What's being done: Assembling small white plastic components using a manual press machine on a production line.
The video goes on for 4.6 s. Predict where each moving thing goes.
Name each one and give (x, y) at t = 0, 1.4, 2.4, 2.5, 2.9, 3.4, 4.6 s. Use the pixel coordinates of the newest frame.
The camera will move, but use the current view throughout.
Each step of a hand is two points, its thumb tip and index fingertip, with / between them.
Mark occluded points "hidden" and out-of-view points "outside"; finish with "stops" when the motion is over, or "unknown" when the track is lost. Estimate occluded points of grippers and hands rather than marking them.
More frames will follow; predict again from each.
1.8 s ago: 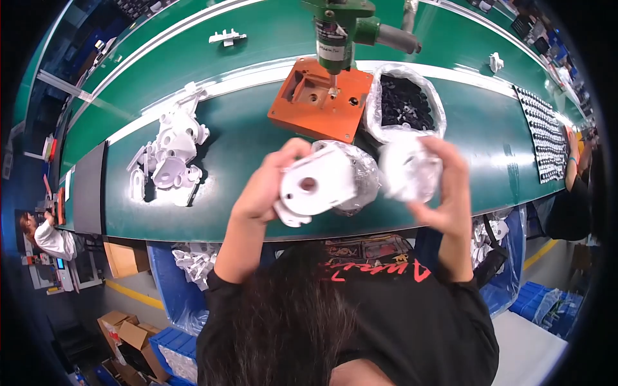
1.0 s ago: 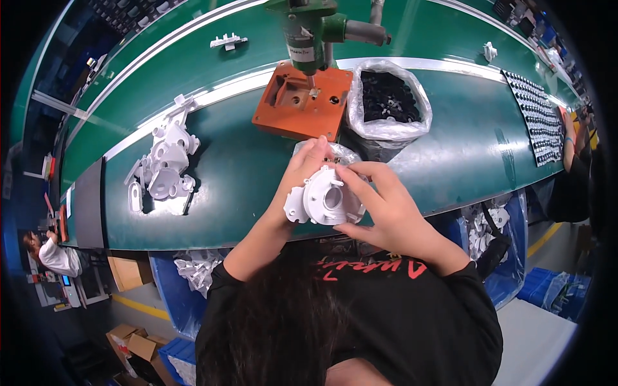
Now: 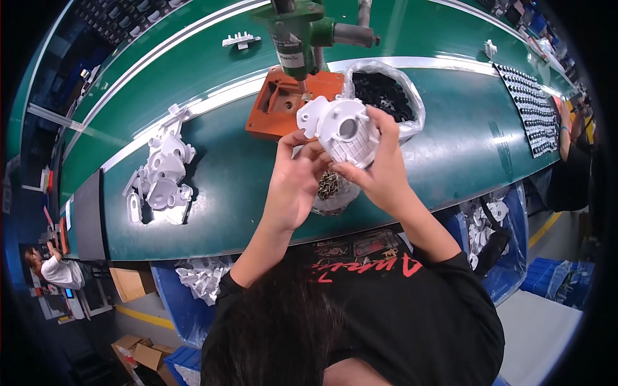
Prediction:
white plastic housing plate with round hole: (317, 118) (293, 93) (296, 97) stops
round white plastic cover: (349, 132) (299, 95) (303, 99) stops
left hand: (298, 149)/(308, 134) (291, 111)/(290, 101) (294, 107)/(290, 95) stops
right hand: (328, 176)/(365, 109) (363, 91)/(365, 87) (318, 101)/(324, 89) (317, 127)/(319, 118) (317, 171)/(312, 165) (313, 172)/(310, 164) (323, 94)/(322, 95)

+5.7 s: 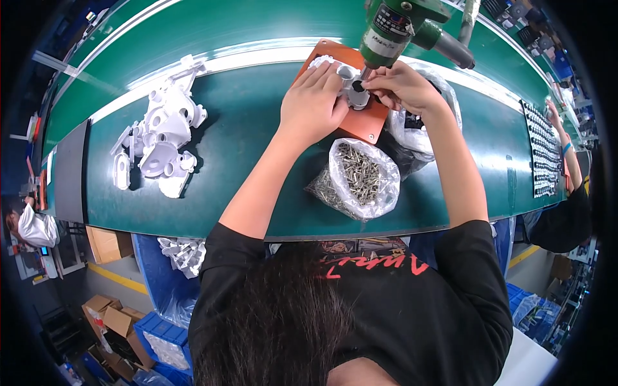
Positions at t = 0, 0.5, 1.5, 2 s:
right hand: (365, 81)/(369, 85) (364, 76)/(371, 83) (451, 10)/(442, 9) unknown

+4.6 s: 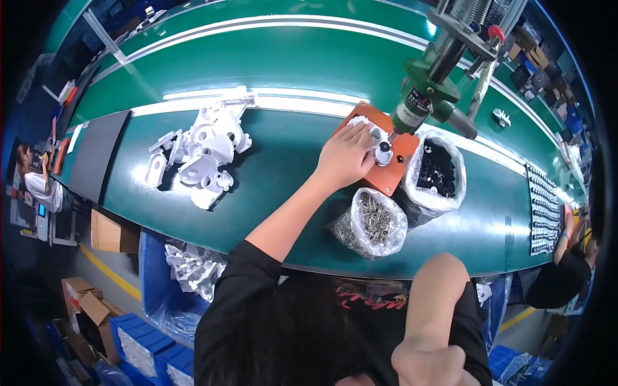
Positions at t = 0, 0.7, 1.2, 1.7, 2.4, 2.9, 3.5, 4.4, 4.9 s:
white plastic housing plate with round hole: (377, 141) (369, 137) (373, 147) (378, 139) (385, 134) (381, 134) (379, 135) (385, 135) (473, 145)
round white plastic cover: (381, 148) (373, 145) (379, 156) (383, 147) (389, 142) (385, 142) (383, 143) (392, 142) (475, 149)
left hand: (375, 151)/(375, 134) (367, 148)/(368, 129) (370, 151)/(370, 126) (369, 151)/(370, 126) (370, 151)/(370, 125) (370, 151)/(369, 125) (370, 151)/(370, 126) (369, 150)/(363, 121) (370, 134)/(367, 114)
right hand: outside outside outside outside/(426, 385) outside outside outside (451, 253)/(446, 253) (446, 260)/(447, 257)

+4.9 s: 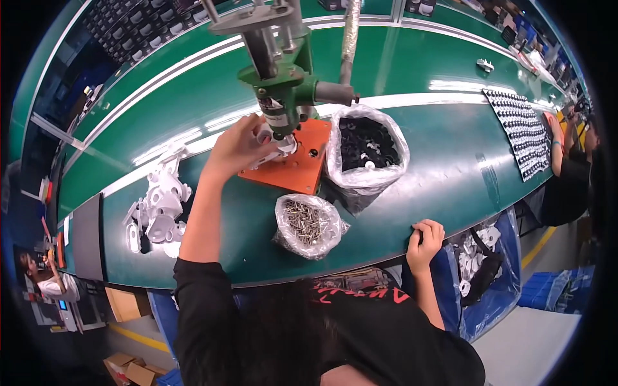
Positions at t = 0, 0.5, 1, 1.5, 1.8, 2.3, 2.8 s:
white plastic housing plate with round hole: (271, 145) (263, 148) (253, 95) (252, 106) (251, 114) stops
round white plastic cover: (279, 146) (270, 146) (253, 95) (253, 106) (252, 114) stops
green manual press with orange base: (288, 142) (288, 142) (288, 142) (287, 149) (296, 154) stops
plastic bag of black caps: (367, 150) (367, 150) (367, 150) (367, 150) (367, 150) (367, 145) (353, 155)
left hand: (276, 144)/(270, 125) (258, 136)/(251, 142) (263, 121)/(261, 111) (258, 129)/(263, 122) (253, 146)/(255, 140) (309, 255)/(270, 211) (305, 252)/(270, 210)
right hand: (418, 230)/(417, 227) (417, 231)/(416, 228) (417, 232)/(417, 229) (416, 231)/(416, 227) (416, 222)/(416, 220) (384, 164)/(384, 144) (404, 159)/(388, 122)

